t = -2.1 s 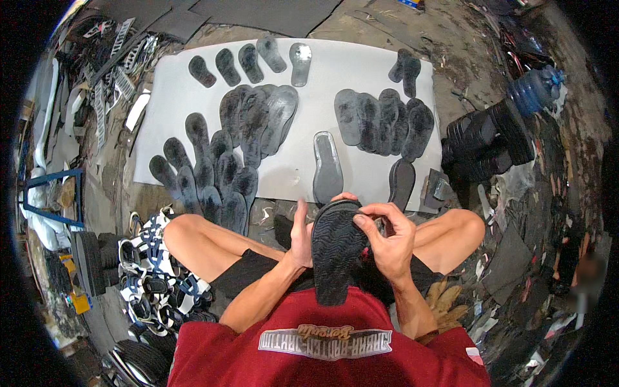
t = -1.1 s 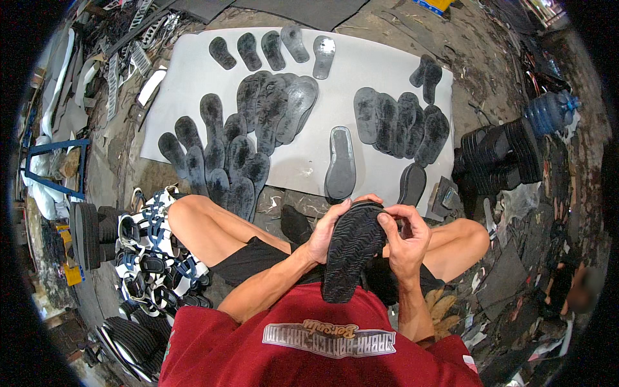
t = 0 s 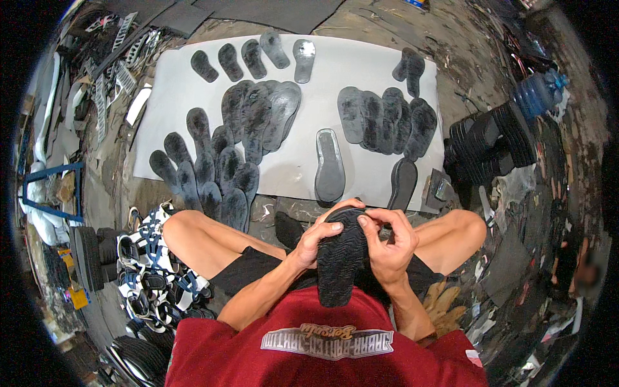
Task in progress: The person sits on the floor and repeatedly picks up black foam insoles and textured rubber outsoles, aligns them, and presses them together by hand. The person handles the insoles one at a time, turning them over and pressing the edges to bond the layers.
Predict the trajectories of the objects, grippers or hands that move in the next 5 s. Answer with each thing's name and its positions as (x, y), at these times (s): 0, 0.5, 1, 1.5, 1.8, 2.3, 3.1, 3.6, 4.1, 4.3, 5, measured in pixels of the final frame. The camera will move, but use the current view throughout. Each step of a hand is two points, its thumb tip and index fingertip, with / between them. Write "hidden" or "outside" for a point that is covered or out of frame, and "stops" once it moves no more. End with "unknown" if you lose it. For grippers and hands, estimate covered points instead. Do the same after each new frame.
black treaded sole with foam layer: (339, 255) (334, 252) (329, 236) (338, 218) (330, 202) (335, 174) (393, 172) (416, 181) stops
black rubber outsole: (304, 61) (304, 61) (304, 61) (304, 61) (304, 61) (304, 61) (304, 61) (304, 61) (304, 61) (297, 60) (384, 190)
left hand: (338, 226)/(359, 204) (331, 225)/(347, 197) (328, 169)/(327, 180) (313, 174)/(319, 192) (291, 173)/(312, 184) (302, 185)/(315, 196) (349, 196)/(355, 211) (314, 194)/(318, 201) (306, 199)/(309, 213) (310, 206)/(311, 212) (381, 225)/(366, 188)
right hand: (363, 220)/(370, 214) (357, 208)/(354, 210) (345, 163)/(341, 181) (363, 165)/(350, 184) (359, 168)/(347, 184) (352, 176)/(341, 199) (381, 186)/(401, 171) (400, 150)/(416, 143) (301, 86)/(319, 79) (294, 85)/(313, 79) (398, 153)/(379, 152)

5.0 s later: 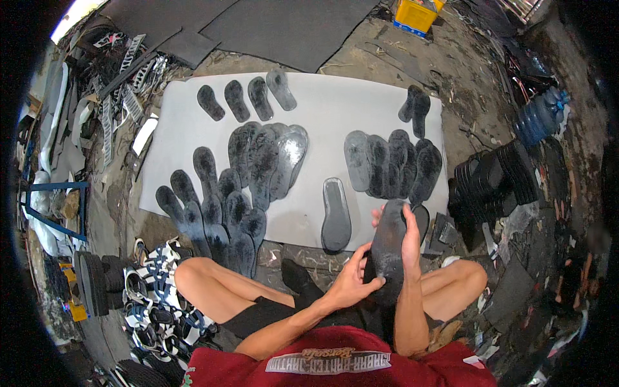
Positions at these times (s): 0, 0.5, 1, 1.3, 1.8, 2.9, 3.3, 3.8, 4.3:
black rubber outsole: (389, 252) (403, 255) (413, 242) (393, 254) (412, 243) (395, 244) (347, 290) (334, 305) (325, 298)
black foam insole: (336, 215) (336, 215) (336, 215) (336, 215) (326, 205) (292, 233) (312, 265) (318, 275) (318, 275)
left hand: (385, 278)/(371, 240) (372, 270)/(379, 248) (388, 271)/(408, 256) (379, 271)/(384, 253) (338, 202)/(309, 190) (284, 212)/(295, 202) (263, 234)/(287, 194) (286, 256)/(299, 196) (294, 251)/(302, 195)
right hand: (404, 208)/(384, 206) (414, 244)/(402, 230) (415, 226)/(392, 221) (402, 231)/(380, 234) (421, 232)/(395, 222) (404, 228)/(380, 225) (347, 292)/(354, 259) (330, 297)/(344, 269) (329, 295)/(341, 265)

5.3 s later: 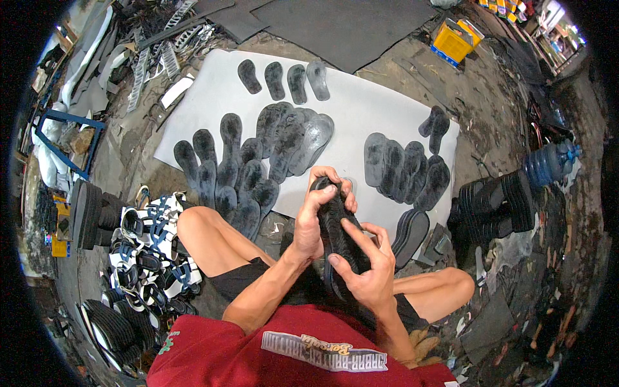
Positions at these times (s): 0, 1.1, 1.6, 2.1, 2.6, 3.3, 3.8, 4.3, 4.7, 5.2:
black rubber outsole: (339, 235) (381, 268) (369, 275) (341, 279) (340, 281) (338, 280) (339, 282) (349, 277) (354, 257) (368, 242)
black foam insole: (331, 242) (377, 249) (367, 254) hidden hidden hidden hidden hidden hidden hidden
left hand: (331, 190)/(334, 177) (361, 247)/(382, 278) (348, 266)/(374, 280) (347, 229)/(371, 233) (343, 251)/(368, 241) (344, 257)/(362, 239) (355, 257)/(367, 243) (370, 230)/(360, 238) (358, 202)/(357, 218) (350, 217)/(351, 232)
right hand: (333, 258)/(351, 221) (424, 237)/(426, 233) (401, 245)/(406, 241) (367, 256)/(376, 253) (368, 256)/(375, 255) (363, 255)/(375, 254) (370, 253)/(370, 250) (390, 224)/(374, 239) (400, 216)/(377, 222) (410, 226)/(385, 239)

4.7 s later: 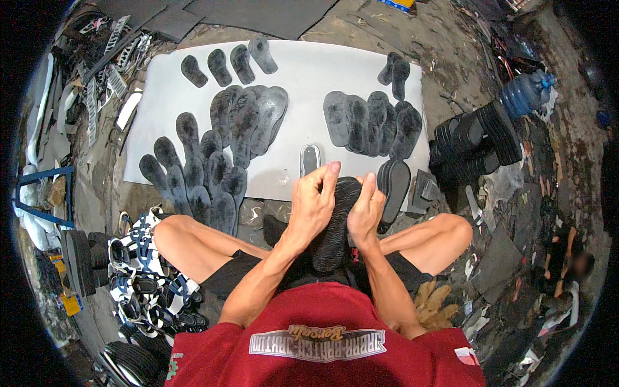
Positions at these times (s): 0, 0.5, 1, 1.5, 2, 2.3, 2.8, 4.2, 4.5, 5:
black rubber outsole: (336, 224) (348, 205) (340, 175) (319, 170) (332, 203) (330, 227) (367, 174) (393, 191) stops
black rubber outsole: (387, 70) (387, 70) (387, 70) (387, 70) (387, 70) (387, 70) (387, 70) (386, 73) (387, 68) (359, 54)
black rubber outsole: (400, 78) (400, 78) (400, 78) (400, 78) (400, 78) (400, 78) (400, 78) (400, 78) (400, 78) (378, 68)
left hand: (323, 166)/(328, 184) (319, 185)/(325, 200) (310, 184)/(315, 204) (291, 152)/(299, 166) (324, 178)/(316, 184) (329, 173)/(324, 185) (316, 165)/(327, 172) (282, 210)/(286, 220) (281, 207)/(288, 217) (280, 209)/(287, 214)
right hand: (373, 171)/(350, 182) (387, 179)/(364, 198) (362, 178)/(347, 193) (334, 194)/(327, 204) (344, 151)/(344, 176) (339, 170)/(336, 186) (359, 199)/(376, 179) (371, 86)/(384, 83) (378, 81)/(397, 84) (349, 66)/(359, 69)

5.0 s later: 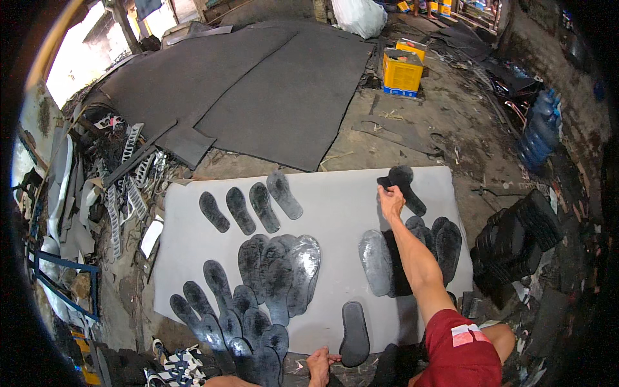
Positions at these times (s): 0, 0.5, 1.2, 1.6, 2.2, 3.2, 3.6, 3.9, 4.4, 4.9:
black rubber outsole: (386, 182) (346, 236) outside (414, 385) outside outside outside outside outside outside
black rubber outsole: (407, 190) (391, 204) stops
black foam insole: (354, 334) (354, 334) (354, 334) (357, 317) outside outside outside outside (393, 379) (400, 382)
left hand: (325, 350)/(332, 353) (328, 343)/(322, 340) (369, 333)/(371, 328) (369, 318)/(338, 308) (274, 378)/(282, 346) outside/(326, 368) outside/(328, 382) outside/(293, 379) outside outside
right hand: (376, 190)/(386, 190) (364, 220)/(361, 212) (413, 361)/(379, 366) (425, 351)/(400, 360) (397, 364)/(380, 351) outside outside outside/(367, 384) (445, 354)/(444, 349) (443, 371)/(444, 366)

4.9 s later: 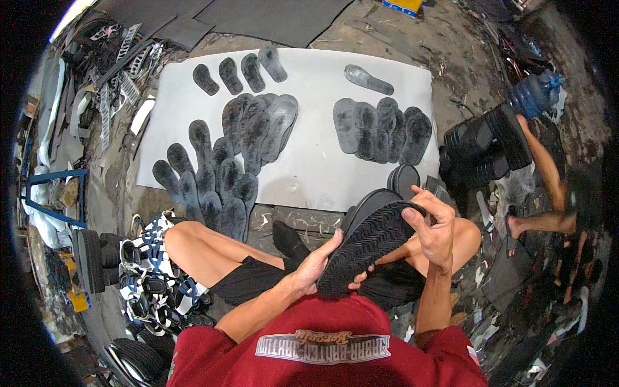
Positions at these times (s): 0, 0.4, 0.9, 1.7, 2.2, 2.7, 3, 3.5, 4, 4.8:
black rubber outsole: (368, 248) (363, 246) (356, 248) (329, 257) (331, 260) (327, 261) (327, 260) (333, 250) (325, 234) (327, 171)
black foam insole: (358, 224) (348, 227) (345, 231) hidden hidden hidden hidden hidden hidden hidden
left hand: (338, 228)/(371, 252) (343, 234)/(371, 262) (337, 247)/(367, 262) (321, 207)/(349, 207) (325, 217)/(352, 213) (324, 226)/(341, 216) (335, 222)/(346, 211) (332, 177)/(325, 194) (307, 178)/(307, 205) (301, 176)/(313, 194)
right hand: (402, 209)/(403, 207) (398, 203)/(401, 202) (381, 212)/(387, 206) (350, 227)/(356, 221) (352, 226)/(359, 222) (342, 229)/(356, 218) (354, 218)/(349, 223) (341, 181)/(341, 196) (347, 187)/(340, 199) (354, 178)/(343, 194)

